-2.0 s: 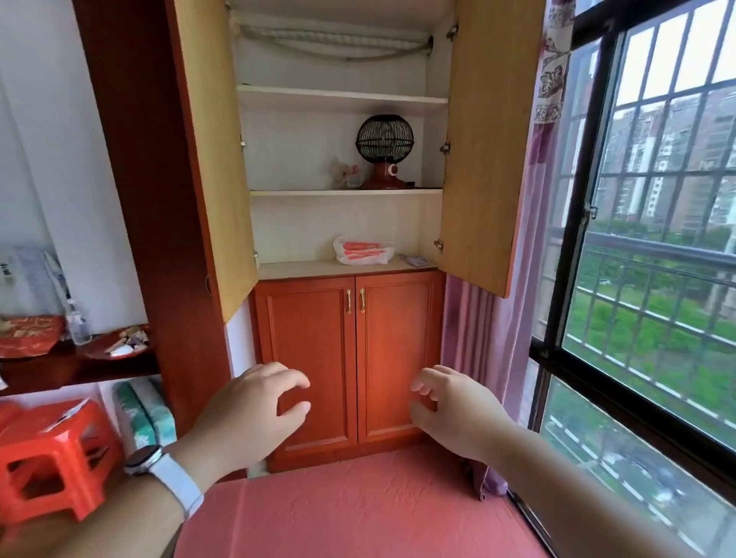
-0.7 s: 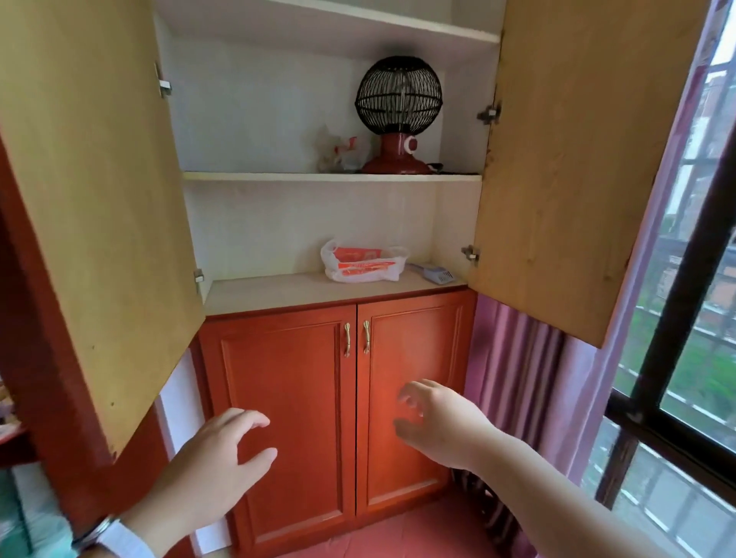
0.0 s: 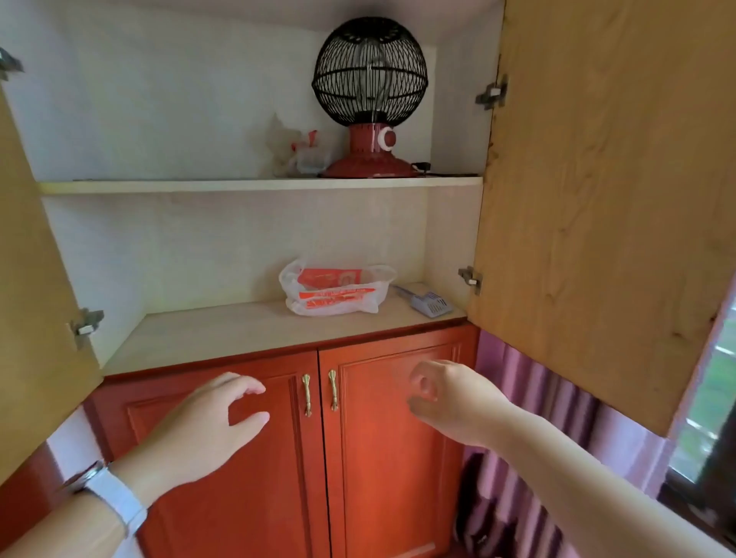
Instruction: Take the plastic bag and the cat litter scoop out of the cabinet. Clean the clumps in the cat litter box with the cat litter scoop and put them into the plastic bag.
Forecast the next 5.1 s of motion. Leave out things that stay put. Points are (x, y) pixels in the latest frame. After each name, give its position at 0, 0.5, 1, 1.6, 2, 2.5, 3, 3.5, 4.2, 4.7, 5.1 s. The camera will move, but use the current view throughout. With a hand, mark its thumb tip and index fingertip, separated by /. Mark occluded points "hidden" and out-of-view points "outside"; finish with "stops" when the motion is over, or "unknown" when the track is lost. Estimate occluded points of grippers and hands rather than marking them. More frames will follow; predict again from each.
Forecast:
white plastic bag with orange print: (336, 289) (336, 289) (333, 289) (336, 299) (335, 304) (328, 308) (311, 300) (310, 307) (370, 326) (564, 400) outside
gray slotted cat litter scoop: (425, 303) (425, 303) (425, 303) (429, 317) (430, 321) (429, 291) (410, 281) (396, 318) (487, 341) outside hidden
left hand: (265, 417)/(266, 399) (289, 336)/(290, 327) (293, 273)/(290, 283) (307, 289)/(302, 289) (299, 295)/(297, 296) (289, 298)/(289, 300) (277, 293)/(278, 292) (273, 300)/(274, 294) (329, 314)/(330, 305) (510, 364)/(532, 357) outside
right hand: (409, 397)/(408, 382) (373, 340)/(376, 335) (385, 285)/(389, 285) (395, 287)/(404, 290) (395, 283)/(400, 291) (410, 250)/(414, 253) (426, 282)/(427, 285) (393, 335)/(389, 329) (476, 364)/(476, 373) outside unknown

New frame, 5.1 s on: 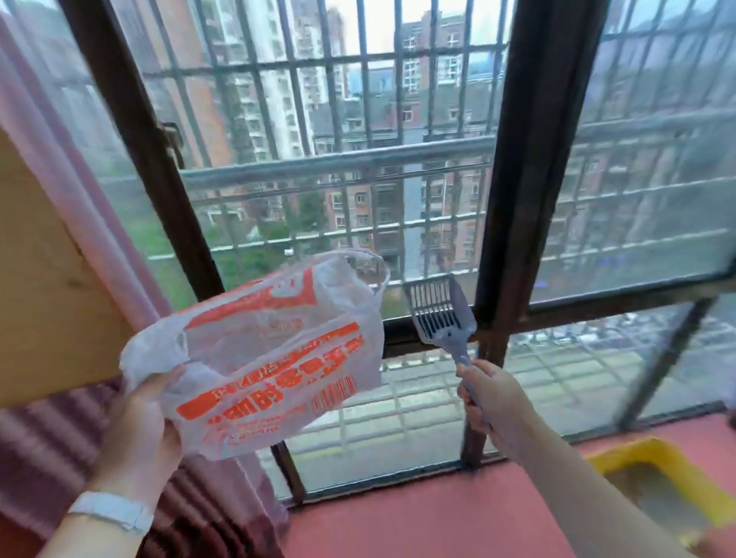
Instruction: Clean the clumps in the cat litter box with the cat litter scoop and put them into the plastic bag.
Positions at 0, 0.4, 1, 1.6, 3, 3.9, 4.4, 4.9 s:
white plastic bag with orange print: (262, 354) (415, 335) (565, 362) outside outside outside (675, 438) (614, 488)
gray slotted cat litter scoop: (445, 322) (592, 357) outside outside outside outside (722, 427) (661, 480)
left hand: (182, 366)/(192, 340) (372, 318)/(379, 319) (530, 329)/(538, 323) (710, 372)/(716, 367) (735, 309)/(724, 318) outside (664, 449)/(662, 442) (604, 497)/(605, 492)
right hand: (460, 373)/(461, 379) (600, 403)/(605, 421) outside outside outside outside outside (688, 493)/(697, 498)

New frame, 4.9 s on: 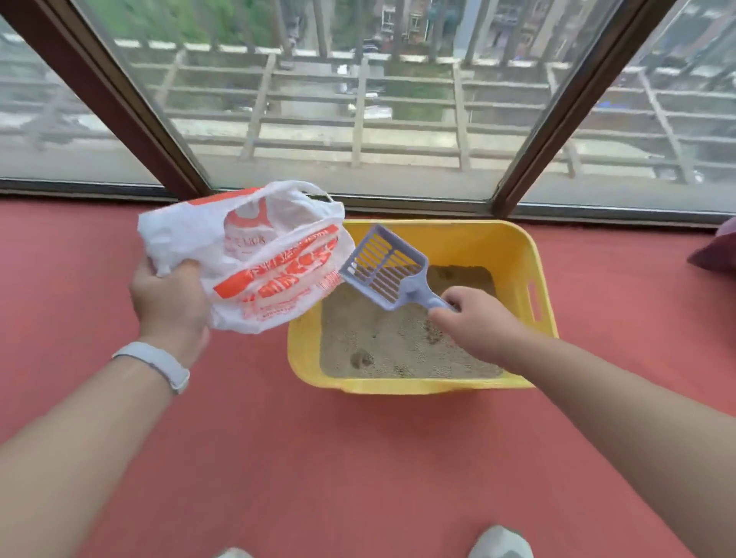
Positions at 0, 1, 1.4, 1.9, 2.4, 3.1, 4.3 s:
white plastic bag with orange print: (251, 258) (311, 250) (307, 258) (272, 245) (267, 243) (262, 260) (269, 263)
gray slotted cat litter scoop: (394, 274) (472, 319) (467, 337) (436, 313) (392, 295) (396, 313) (425, 279)
left hand: (195, 265)/(188, 253) (277, 289)/(273, 260) (263, 293)/(267, 280) (244, 285)/(245, 275) (242, 287)/(237, 265) (224, 294)/(227, 280) (232, 283)/(236, 272)
right hand: (434, 310)/(445, 324) (498, 317)/(520, 332) (498, 328)/(512, 350) (460, 313)/(466, 329) (411, 291)/(419, 305) (423, 317)/(450, 331) (452, 291)/(476, 313)

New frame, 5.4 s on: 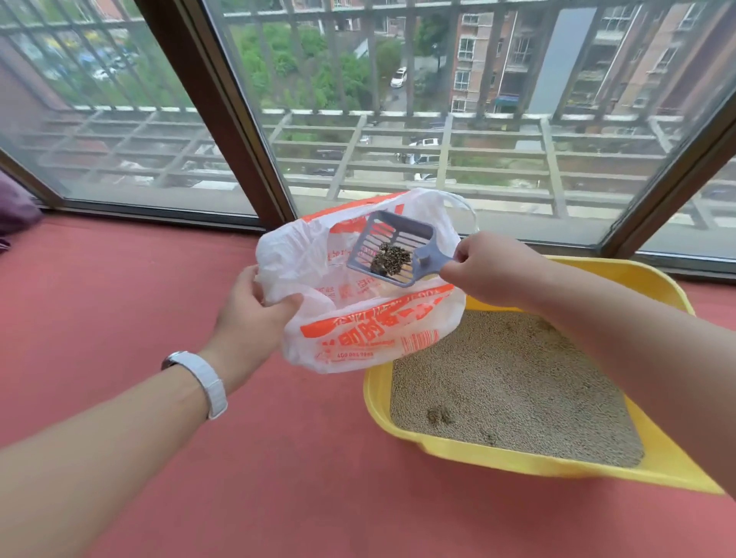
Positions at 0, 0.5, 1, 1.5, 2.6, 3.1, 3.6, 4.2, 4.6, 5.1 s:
white plastic bag with orange print: (359, 288) (350, 291) (362, 292) (373, 297) (363, 294) (362, 295) (366, 301) (363, 298) stops
gray slotted cat litter scoop: (400, 252) (379, 267) (484, 255) (574, 420) (442, 395) (438, 399) (513, 361) (520, 336) (497, 294) (420, 241)
left hand: (301, 296)/(284, 275) (295, 312)/(293, 295) (304, 309)/(301, 291) (327, 312)/(324, 289) (303, 316)/(301, 299) (305, 314)/(304, 296) (315, 313)/(313, 296) (313, 307)/(311, 292) (310, 302)/(307, 291) (307, 314)/(304, 296)
right hand: (446, 265)/(462, 278) (428, 270)/(423, 265) (539, 280)/(553, 296) (608, 411)/(648, 425) (475, 387)/(479, 401) (476, 405)/(498, 416) (553, 383)/(576, 402) (564, 356)/(584, 373) (538, 313)/(565, 334) (468, 259)/(476, 265)

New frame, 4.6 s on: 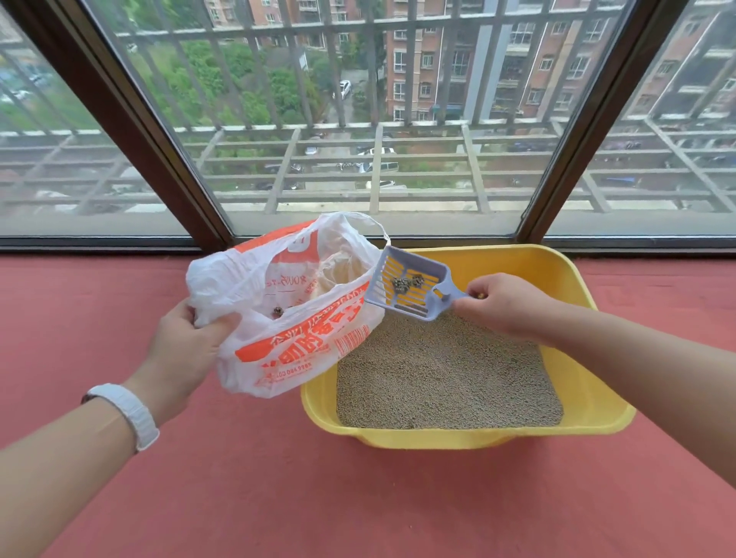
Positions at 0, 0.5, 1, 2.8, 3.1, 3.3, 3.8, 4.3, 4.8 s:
gray slotted cat litter scoop: (416, 286) (339, 244) (334, 259) hidden (434, 323) (404, 328) (387, 364) (451, 317) (464, 305)
left hand: (237, 314)/(232, 303) (234, 326)/(228, 308) (231, 331)/(225, 311) unknown
right hand: (452, 299)/(476, 315) (383, 257)/(392, 261) (390, 266)/(386, 261) unknown

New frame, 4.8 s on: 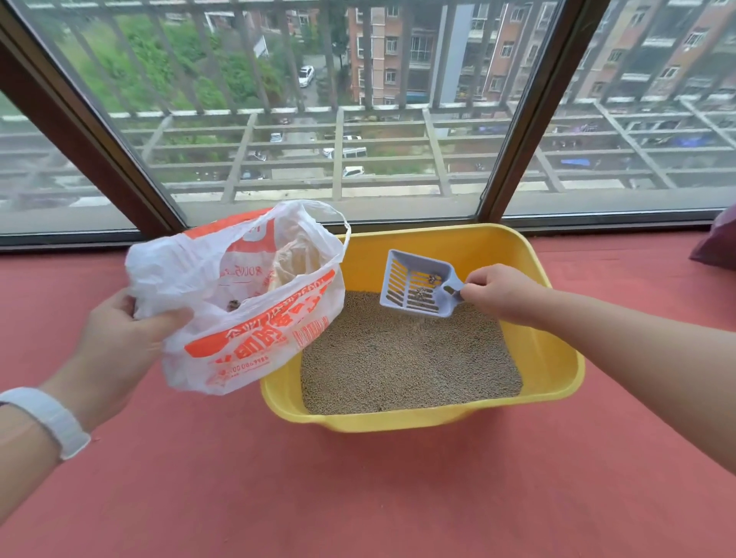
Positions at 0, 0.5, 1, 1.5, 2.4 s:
gray slotted cat litter scoop: (424, 285) (422, 298) (387, 245) (298, 218) (290, 250)
right hand: (464, 291)/(475, 307) (460, 298)/(471, 312) (435, 267)/(437, 274) (347, 235)/(350, 238) (364, 264)/(339, 251)

